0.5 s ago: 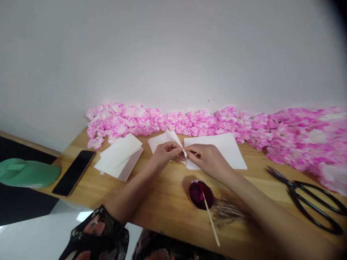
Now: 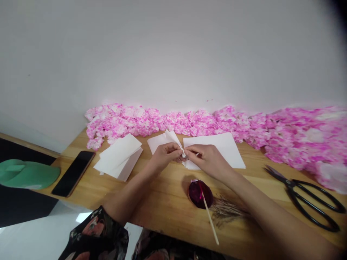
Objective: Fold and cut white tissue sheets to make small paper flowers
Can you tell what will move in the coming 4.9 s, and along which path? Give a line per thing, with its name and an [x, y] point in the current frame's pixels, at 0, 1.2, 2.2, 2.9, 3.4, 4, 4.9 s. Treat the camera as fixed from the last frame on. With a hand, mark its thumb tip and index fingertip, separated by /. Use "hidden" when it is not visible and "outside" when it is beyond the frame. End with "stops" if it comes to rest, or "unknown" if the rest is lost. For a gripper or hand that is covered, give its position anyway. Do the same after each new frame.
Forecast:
thin white tissue sheet: [176, 141] [199, 147] [199, 146] [206, 151] [214, 151] [211, 155] [211, 155]
thin white tissue sheet: [173, 139] [167, 149] [164, 152] [164, 152] [164, 152] [175, 154] [188, 132]
left hand: [187, 151]/[182, 154] [148, 157]/[148, 162] [199, 143]/[195, 149] [201, 147]/[200, 152] [186, 146]/[185, 148] [180, 148]/[177, 149] [181, 137]/[182, 120]
right hand: [186, 152]/[185, 159] [219, 142]/[210, 139] [212, 134]/[206, 127] [207, 144]/[206, 150] [231, 141]/[229, 144] [231, 140]/[228, 129] [186, 127]/[189, 131]

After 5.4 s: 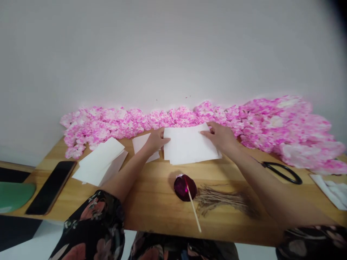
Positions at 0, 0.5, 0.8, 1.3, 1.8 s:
left hand: [170, 140]/[170, 136] [179, 146]/[181, 140] [186, 159]/[190, 149] [183, 139]/[183, 138] [151, 142]/[154, 143]
right hand: [203, 131]/[206, 129] [213, 127]/[217, 136] [206, 135]/[208, 137] [203, 134]/[203, 129] [205, 141]/[208, 144]

